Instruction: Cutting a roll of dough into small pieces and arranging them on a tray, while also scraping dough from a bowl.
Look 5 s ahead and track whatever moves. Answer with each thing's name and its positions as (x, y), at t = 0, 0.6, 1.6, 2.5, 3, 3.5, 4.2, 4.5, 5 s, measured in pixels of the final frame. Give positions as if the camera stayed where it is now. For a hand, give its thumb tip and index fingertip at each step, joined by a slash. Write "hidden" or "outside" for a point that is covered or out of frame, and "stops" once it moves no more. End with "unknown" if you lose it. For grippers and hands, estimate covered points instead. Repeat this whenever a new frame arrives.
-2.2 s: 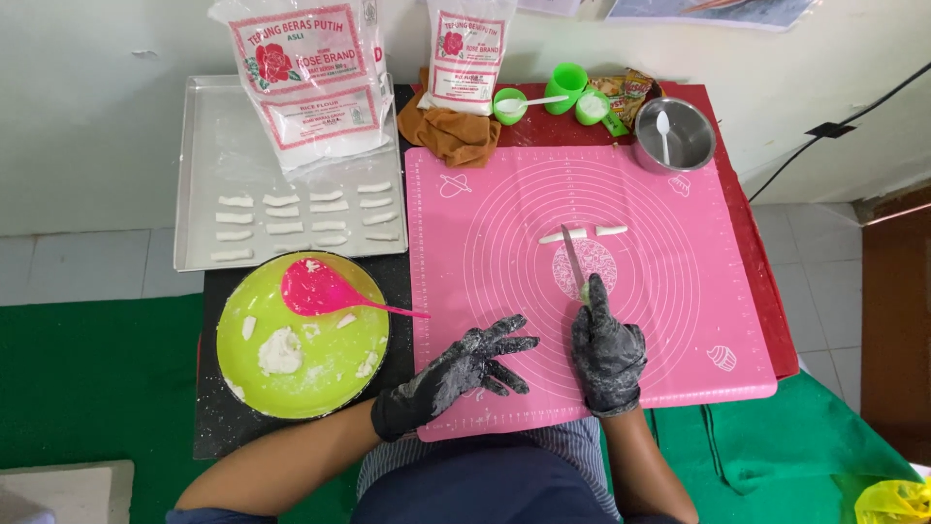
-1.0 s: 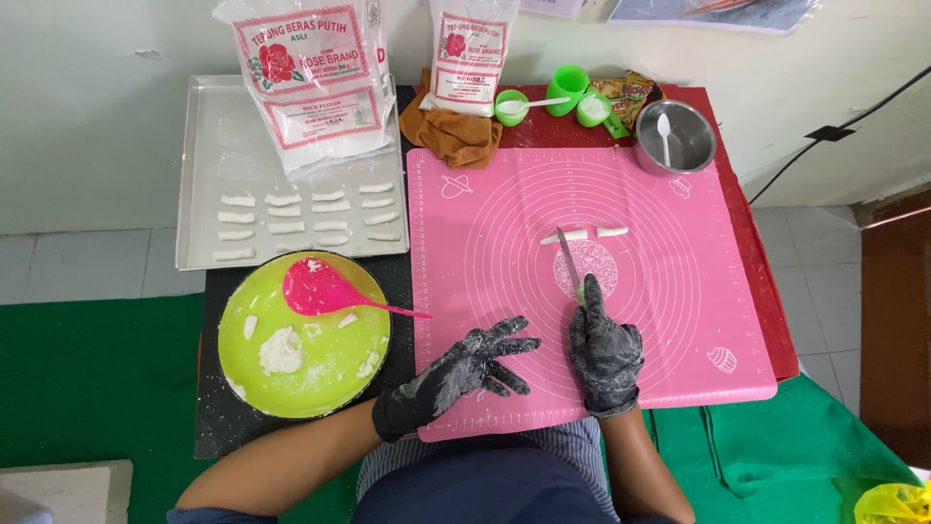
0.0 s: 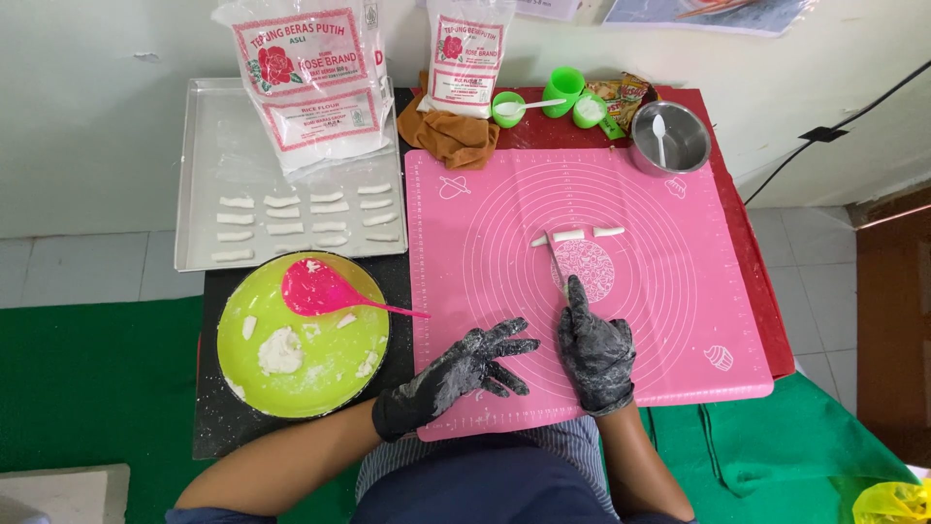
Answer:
green-handled knife: (561, 279) (546, 287) (415, 326) (478, 309) (546, 292) (553, 296) stops
small tapered dough end: (540, 242) (508, 254) (345, 322) stops
left hand: (478, 332)/(523, 321) (473, 319)/(508, 306) (492, 395)/(534, 374) (494, 384)/(533, 380) (508, 384)/(536, 397) (505, 390)/(535, 395) (489, 384)/(533, 373) (488, 392)/(531, 375) (486, 398)/(526, 384)
right hand: (564, 319)/(567, 305) (566, 321)/(564, 290) (441, 335)/(413, 318) (519, 322)/(490, 317) (571, 324)/(556, 302) (578, 257)/(573, 229) (562, 248)/(560, 224) (564, 249)/(562, 235) (563, 247)/(560, 232)

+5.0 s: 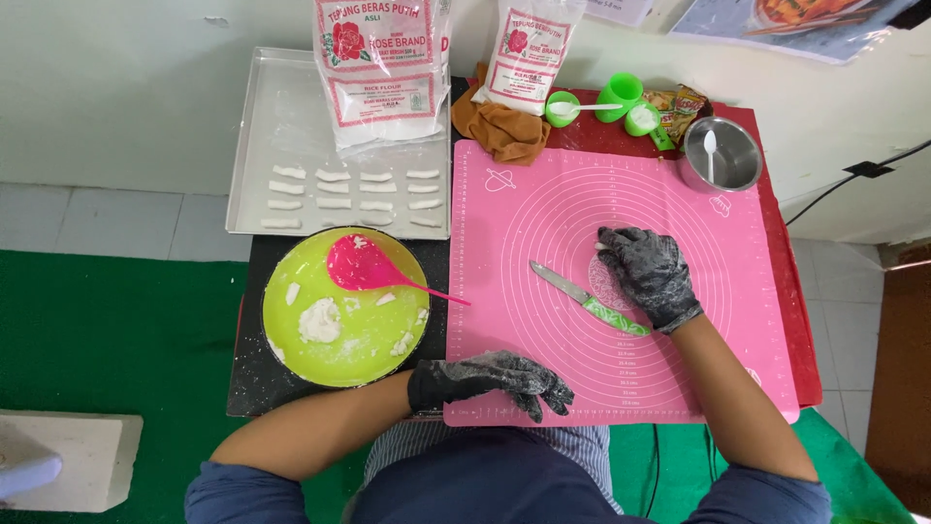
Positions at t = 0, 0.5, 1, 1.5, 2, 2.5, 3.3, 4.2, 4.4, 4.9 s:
short white dough piece: (602, 246) (603, 248) (602, 251) (588, 239) (443, 154) (419, 158) hidden (421, 162) stops
large rice flour bag: (378, 63) (378, 63) (378, 63) (378, 63) (378, 63) (378, 63) (378, 63) (377, 63) (376, 59) (512, 59)
left hand: (520, 389)/(561, 380) (520, 392)/(553, 391) (522, 398)/(549, 404) (518, 405)/(537, 418) (536, 392)/(569, 399) (509, 389)/(541, 414) (523, 386)/(564, 400) (533, 388)/(565, 398) (507, 392)/(536, 416) (526, 396)/(558, 404)
right hand: (601, 252)/(600, 236) (609, 256)/(604, 240) (605, 259)/(599, 243) (625, 257)/(588, 231) (451, 147)/(437, 139) (419, 152)/(427, 161) (445, 151)/(443, 162) (421, 62)/(429, 61) (430, 58)/(444, 51) (569, 62)/(580, 65)

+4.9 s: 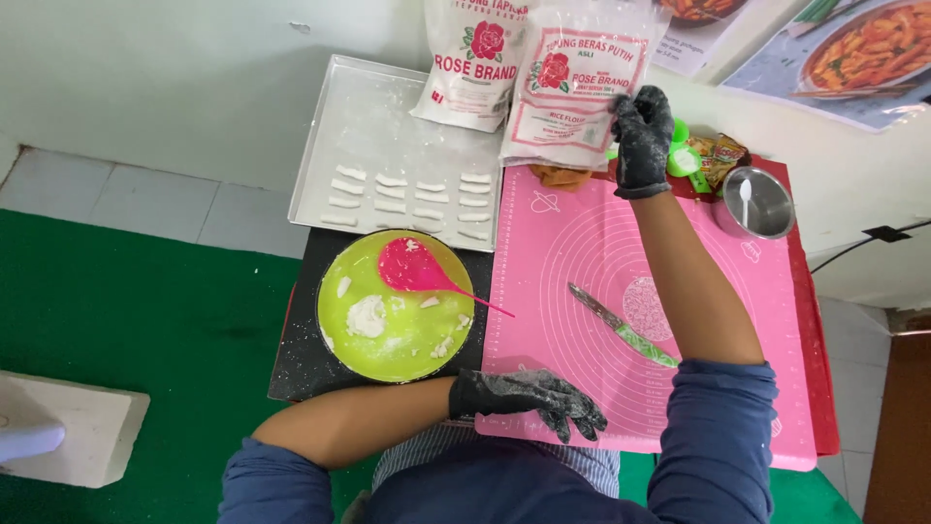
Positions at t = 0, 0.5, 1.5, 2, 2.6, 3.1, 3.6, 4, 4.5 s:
short white dough piece: hidden hidden (685, 277) (685, 278) (686, 279) (680, 284) (647, 232) (482, 172) (440, 174)
left hand: (565, 412)/(595, 424) (570, 400)/(600, 420) (578, 407)/(608, 413) (578, 401)/(606, 410) (570, 400)/(603, 405) (576, 396)/(604, 413) (582, 408)/(604, 418) (575, 395)/(603, 385) (575, 387)/(601, 400)
right hand: (624, 100)/(635, 104) (628, 94)/(634, 98) (688, 282)/(675, 264) (669, 280)/(667, 267) (712, 283)/(687, 266) (673, 284)/(678, 272) (666, 247)/(646, 222) (493, 167)/(490, 155) (436, 160)/(438, 163)

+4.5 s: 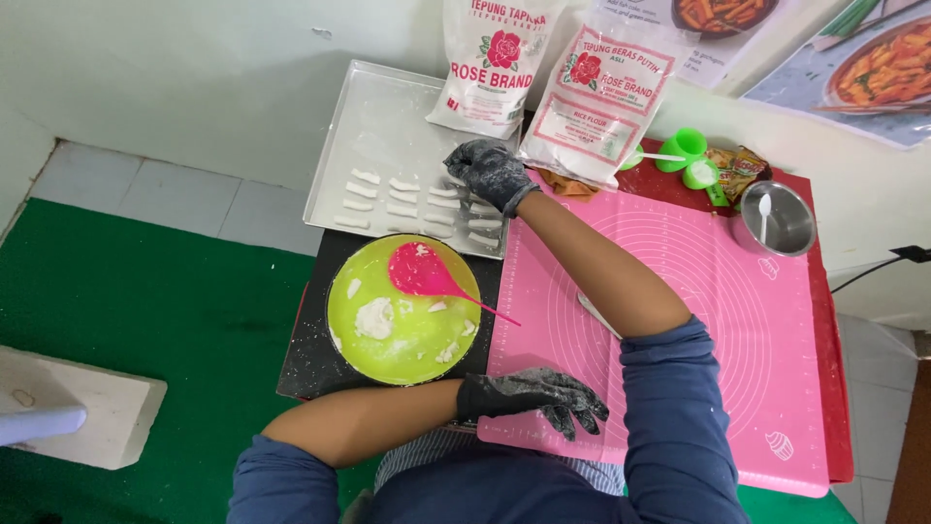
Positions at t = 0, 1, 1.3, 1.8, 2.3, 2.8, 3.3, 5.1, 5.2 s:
lime green bowl: (404, 309) (404, 309) (404, 309) (404, 309) (404, 309) (404, 309) (416, 304) (570, 289) (567, 287)
pink plastic spatula: (422, 272) (422, 272) (422, 272) (422, 272) (422, 272) (422, 272) (422, 272) (569, 251) (559, 253)
lump of white dough: (374, 319) (374, 319) (374, 319) (374, 319) (374, 319) (374, 319) (374, 319) (542, 293) (539, 291)
left hand: (578, 400)/(604, 414) (582, 401)/(609, 410) (581, 397)/(608, 405) (583, 409)/(608, 416) (580, 408)/(607, 393) (405, 358)/(406, 341) (360, 307)/(341, 296) (528, 240)/(529, 208) (525, 240)/(526, 208)
right hand: (450, 165)/(451, 169) (447, 175)/(447, 180) (442, 156)/(432, 144) (538, 188)/(529, 165) (653, 263)/(644, 243) (661, 308)/(650, 293) (640, 305)/(629, 289) (595, 292)/(593, 273) (591, 293)/(591, 272)

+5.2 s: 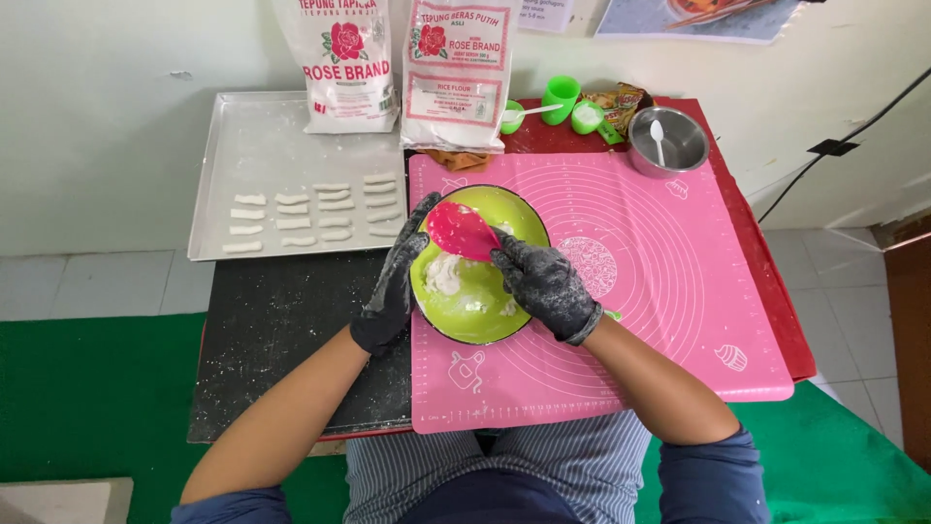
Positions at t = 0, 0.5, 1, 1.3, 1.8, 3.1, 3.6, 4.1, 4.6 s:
lime green bowl: (480, 263) (476, 254) (452, 232) (455, 233) (454, 234) (473, 273) (462, 261) (468, 269) (480, 292)
pink plastic spatula: (463, 231) (472, 229) (449, 277) (449, 279) (448, 285) (487, 224) (509, 246) (511, 230) (464, 256)
lump of white dough: (444, 272) (441, 269) (422, 245) (427, 242) (425, 245) (440, 293) (432, 285) (433, 290) (444, 302)
left hand: (415, 225)/(414, 195) (398, 240)/(398, 212) (378, 292)/(380, 265) (382, 299)/(384, 271) (385, 305)/(386, 278) (378, 297)/(381, 272) stops
right hand: (497, 260)/(497, 241) (500, 259)/(500, 230) (477, 298)/(481, 266) (473, 298)/(475, 271) (472, 303)/(470, 278) (538, 249)/(503, 207) (538, 281)/(530, 261) (537, 279)/(539, 252) (516, 276)/(487, 250)

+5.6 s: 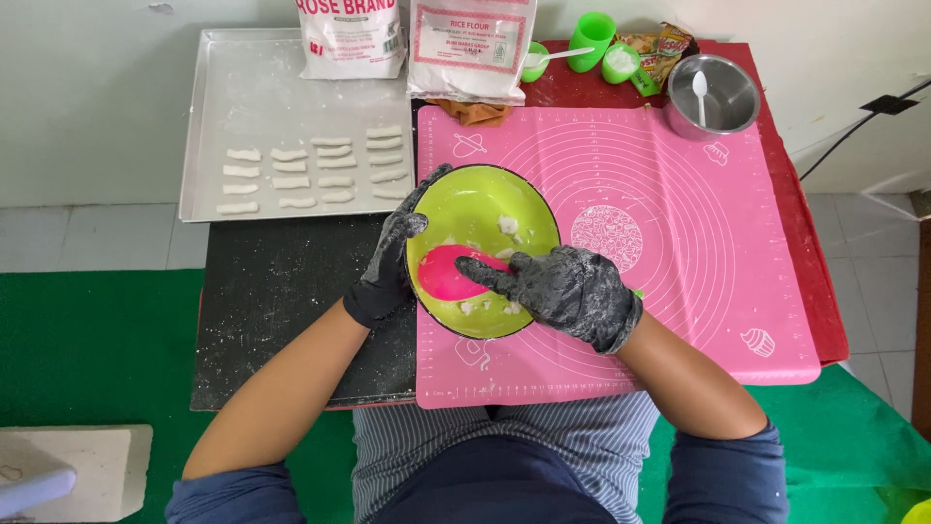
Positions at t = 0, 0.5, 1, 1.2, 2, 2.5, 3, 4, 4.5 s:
lime green bowl: hidden hidden (482, 262) (478, 264) (478, 254) (478, 250) (471, 245) (463, 235) (462, 227)
pink plastic spatula: (457, 272) (465, 257) (450, 285) (448, 287) (452, 247) (453, 281) (489, 226) (503, 221) (481, 241)
right hand: (510, 297)/(466, 265) (526, 272)/(478, 247) (507, 304)/(447, 273) (513, 292)/(450, 268) (504, 264)/(476, 229) (504, 299)/(462, 257) (536, 247)/(504, 208) (538, 250)/(520, 205) (531, 262)/(496, 217)

